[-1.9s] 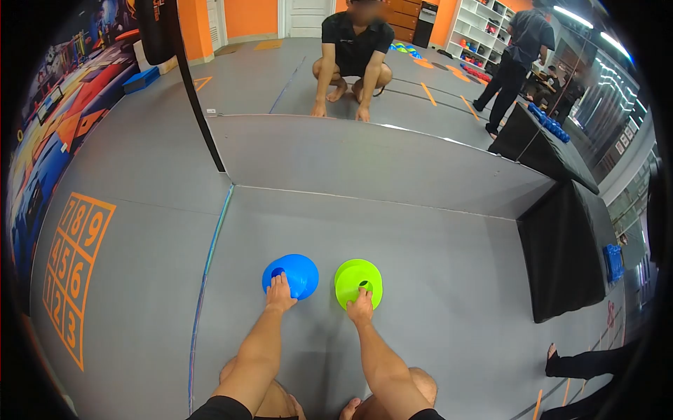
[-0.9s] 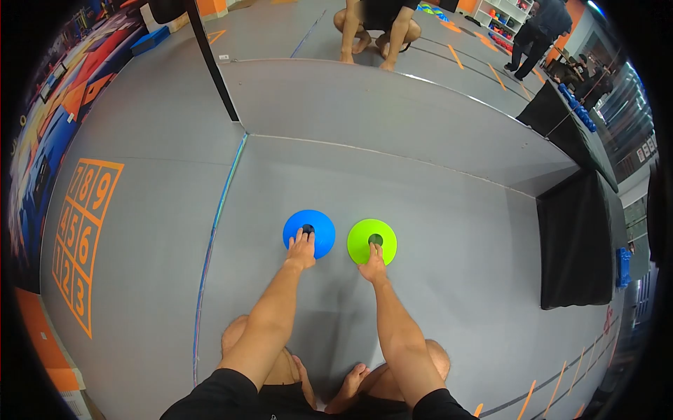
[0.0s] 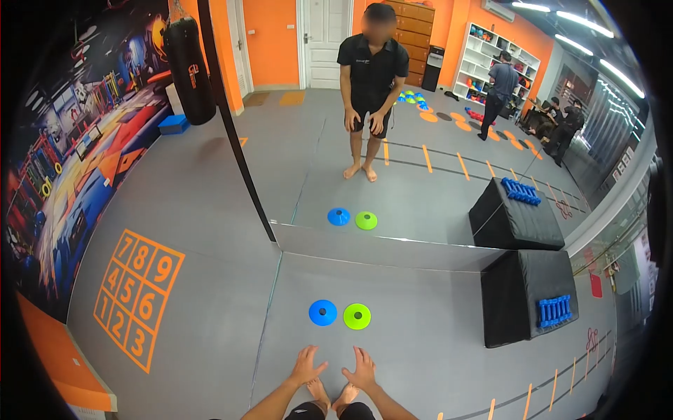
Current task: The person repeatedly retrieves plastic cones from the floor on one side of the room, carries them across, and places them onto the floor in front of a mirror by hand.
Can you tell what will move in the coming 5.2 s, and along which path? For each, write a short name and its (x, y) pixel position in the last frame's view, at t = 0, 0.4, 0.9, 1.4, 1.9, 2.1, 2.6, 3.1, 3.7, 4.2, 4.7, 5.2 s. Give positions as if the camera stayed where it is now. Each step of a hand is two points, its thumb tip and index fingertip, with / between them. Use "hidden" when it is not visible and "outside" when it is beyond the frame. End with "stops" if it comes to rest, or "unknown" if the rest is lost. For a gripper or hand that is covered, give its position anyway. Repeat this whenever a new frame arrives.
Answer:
left hand: (326, 365)/(317, 347) (323, 369)/(311, 348) (354, 363)/(340, 338) unknown
right hand: (342, 370)/(356, 346) (359, 378)/(372, 359) (427, 367)/(432, 350) unknown

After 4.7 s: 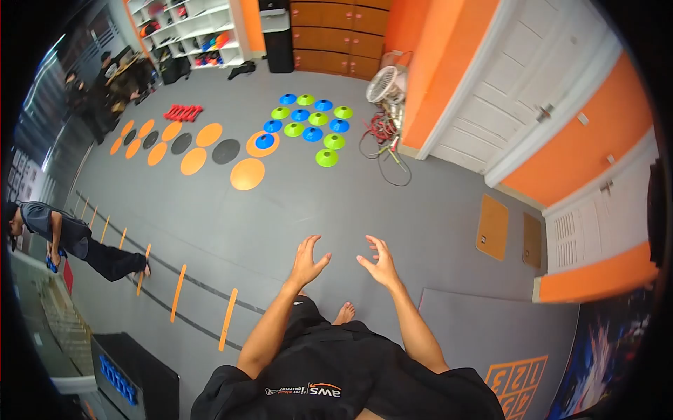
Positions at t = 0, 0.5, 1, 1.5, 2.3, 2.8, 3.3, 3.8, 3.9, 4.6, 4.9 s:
blue plastic disc cone: (265, 141) (265, 141) (265, 141) (265, 141) (265, 141) (265, 141) (265, 141) (276, 149) (275, 150) (276, 113) (272, 89)
lime green plastic disc cone: (327, 157) (327, 157) (327, 157) (327, 157) (327, 157) (327, 157) (326, 157) (308, 153) (304, 155) (305, 115) (297, 89)
left hand: (329, 256)/(319, 235) (273, 183)/(262, 170) (260, 139)/(253, 128) (254, 113)/(251, 104) (262, 122)/(263, 110) (274, 136)/(273, 124) (266, 150)/(267, 138) (270, 150)/(277, 144) (270, 151)/(277, 144) (271, 115)/(278, 105) (264, 93)/(272, 79)
right hand: (359, 259)/(368, 237) (303, 179)/(310, 162) (288, 141)/(296, 131) (280, 118)/(290, 111) (284, 129)/(300, 122) (308, 149)/(320, 139) (312, 160)/(323, 151) (301, 159)/(304, 148) (298, 159)/(301, 150) (295, 120)/(301, 109) (283, 94)/(291, 81)

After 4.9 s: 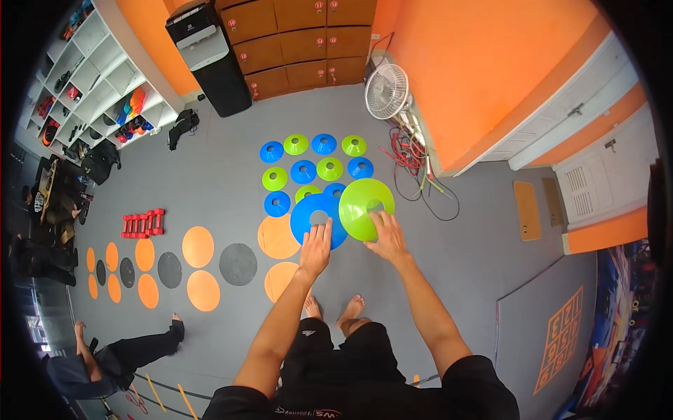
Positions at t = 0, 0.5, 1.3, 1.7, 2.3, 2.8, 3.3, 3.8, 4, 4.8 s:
blue plastic disc cone: (319, 222) (360, 251) (491, 391) outside outside outside outside outside outside outside
lime green plastic disc cone: (367, 209) (421, 278) outside outside outside outside outside outside outside outside
left hand: (324, 247)/(328, 219) (354, 280)/(374, 256) (469, 401)/(494, 404) outside outside outside outside outside outside outside
right hand: (368, 244)/(371, 214) (403, 310)/(422, 284) outside outside outside outside outside outside outside outside

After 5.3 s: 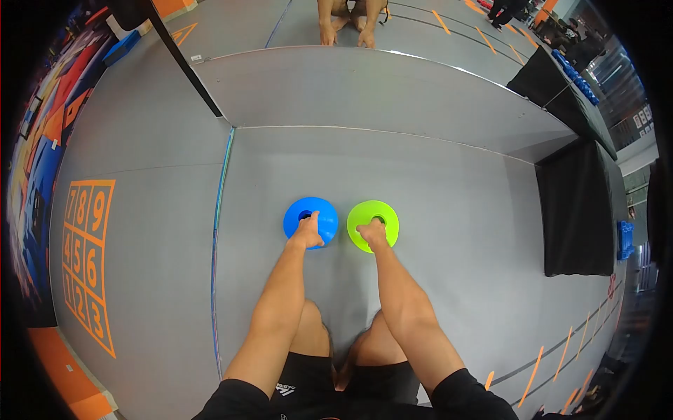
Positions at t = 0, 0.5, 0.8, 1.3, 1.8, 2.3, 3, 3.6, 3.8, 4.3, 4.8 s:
left hand: (323, 247)/(317, 212) (320, 244)/(315, 216) (326, 247)/(314, 216) outside/(282, 390) unknown
right hand: (359, 229)/(371, 226) (357, 228)/(368, 221) (361, 246)/(377, 225) (449, 419)/(486, 357) unknown

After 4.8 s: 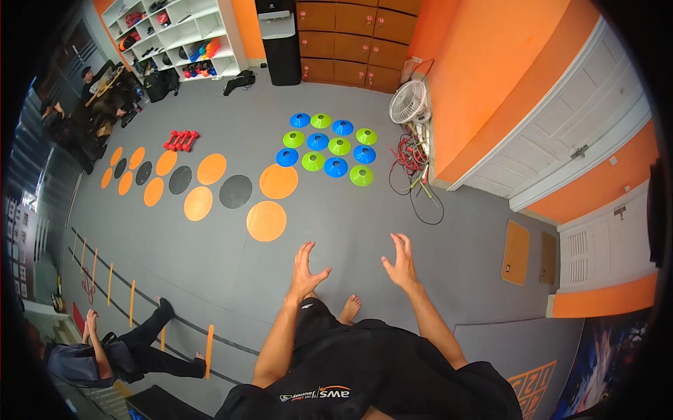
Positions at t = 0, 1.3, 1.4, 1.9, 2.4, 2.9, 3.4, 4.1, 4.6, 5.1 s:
blue plastic disc cone: (335, 167) (335, 167) (335, 167) (335, 167) (335, 167) (327, 173) (331, 150) (346, 135) (371, 240) (366, 392)
lime green plastic disc cone: (361, 175) (361, 175) (361, 175) (361, 175) (361, 175) (358, 190) (366, 167) (387, 203) (364, 310) outside
left hand: (328, 270)/(313, 243) (320, 166)/(318, 150) (321, 170)/(320, 154) (324, 177)/(328, 165) (329, 177)/(335, 166) (325, 182)/(328, 176) (331, 167)/(331, 149) (332, 161)/(349, 139) (345, 249)/(372, 243) (338, 379)/(366, 387)
right hand: (384, 259)/(392, 235) (356, 178)/(368, 163) (355, 178)/(367, 165) (344, 191)/(352, 179) (353, 189)/(358, 179) (353, 191)/(357, 186) (358, 168)/(365, 165) (357, 199)/(381, 200) (340, 292)/(355, 308) (308, 408)/outside

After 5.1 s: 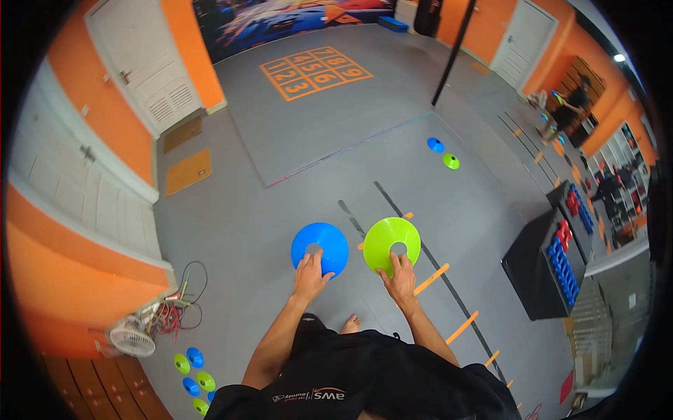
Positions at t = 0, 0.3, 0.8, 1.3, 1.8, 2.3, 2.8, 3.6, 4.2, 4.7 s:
blue plastic disc cone: (320, 250) (360, 184) (372, 103) (414, 77) (435, 71) (445, 57) (464, 64) (456, 105) (448, 127) (450, 127)
lime green plastic disc cone: (392, 247) (419, 213) (413, 157) (441, 134) (456, 117) (459, 98) (473, 101) (454, 137) (453, 153) (454, 153)
left hand: (332, 276)/(320, 250) (358, 234)/(349, 202) (363, 164)/(364, 137) (393, 128)/(401, 108) (416, 114)/(420, 99) (429, 94)/(432, 85) (444, 93)/(449, 89) (439, 125)/(444, 124) (435, 141)/(439, 141) (435, 144)/(440, 142)
right hand: (380, 272)/(390, 252) (403, 240)/(418, 220) (398, 185)/(415, 161) (426, 153)/(441, 142) (445, 133)/(455, 123) (450, 109)/(457, 104) (465, 107)/(471, 106) (451, 142)/(454, 141) (448, 159)/(453, 156) (449, 159)/(453, 155)

